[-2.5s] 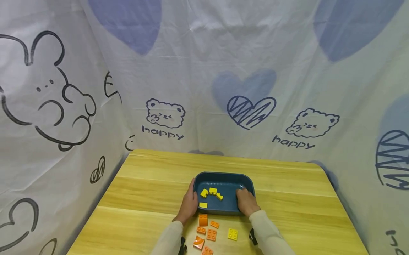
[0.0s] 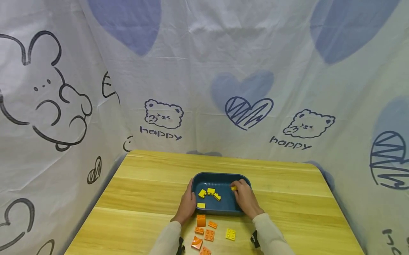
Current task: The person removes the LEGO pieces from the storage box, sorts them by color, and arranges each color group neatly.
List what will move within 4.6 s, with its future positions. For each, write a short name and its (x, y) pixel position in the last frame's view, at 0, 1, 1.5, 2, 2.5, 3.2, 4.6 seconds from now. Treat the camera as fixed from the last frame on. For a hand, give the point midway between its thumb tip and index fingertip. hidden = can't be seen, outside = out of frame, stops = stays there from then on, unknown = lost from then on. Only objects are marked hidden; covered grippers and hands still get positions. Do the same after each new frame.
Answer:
small golden-yellow LEGO brick: (234, 188) (240, 191) (243, 201) (243, 212) (246, 225) (246, 233) (246, 234)
right hand: (229, 185) (234, 188) (238, 197) (238, 209) (240, 221) (241, 229) (241, 226)

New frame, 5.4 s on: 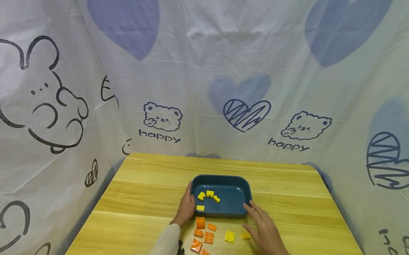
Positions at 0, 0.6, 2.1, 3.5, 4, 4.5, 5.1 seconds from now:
right hand: (240, 210) (236, 202) (217, 192) (212, 194) (213, 195) (215, 193) (216, 192)

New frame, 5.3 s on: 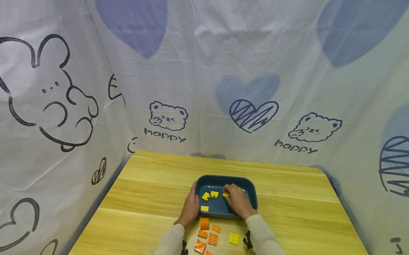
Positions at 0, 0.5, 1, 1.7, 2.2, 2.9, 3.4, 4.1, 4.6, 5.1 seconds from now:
small yellow LEGO brick: (226, 195) (230, 191) (236, 194) (247, 208) (254, 220) (261, 234) stops
right hand: (222, 192) (225, 188) (230, 192) (240, 205) (248, 216) (256, 230) (257, 231) (256, 231) (255, 230) (254, 227)

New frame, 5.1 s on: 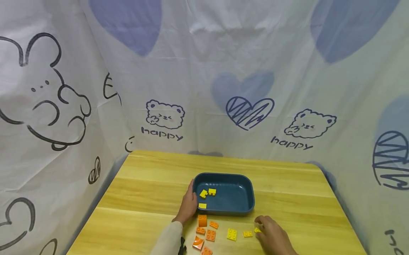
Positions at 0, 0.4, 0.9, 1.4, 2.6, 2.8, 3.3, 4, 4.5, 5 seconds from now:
right hand: (251, 223) (250, 218) (246, 209) (239, 202) (221, 186) (220, 186) (215, 184) (211, 185) (207, 186) (208, 189)

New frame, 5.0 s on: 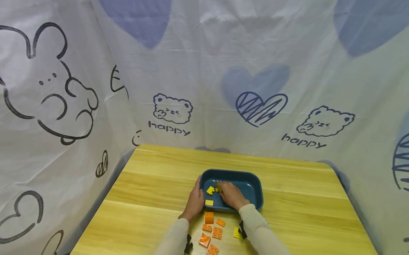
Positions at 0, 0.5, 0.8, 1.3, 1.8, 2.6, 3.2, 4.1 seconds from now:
thick yellow LEGO brick: (218, 189) (222, 190) (223, 189) (224, 188) (225, 188) (229, 183) (234, 182) (253, 188)
right hand: (215, 186) (219, 186) (220, 185) (222, 184) (222, 184) (225, 179) (230, 178) (247, 184)

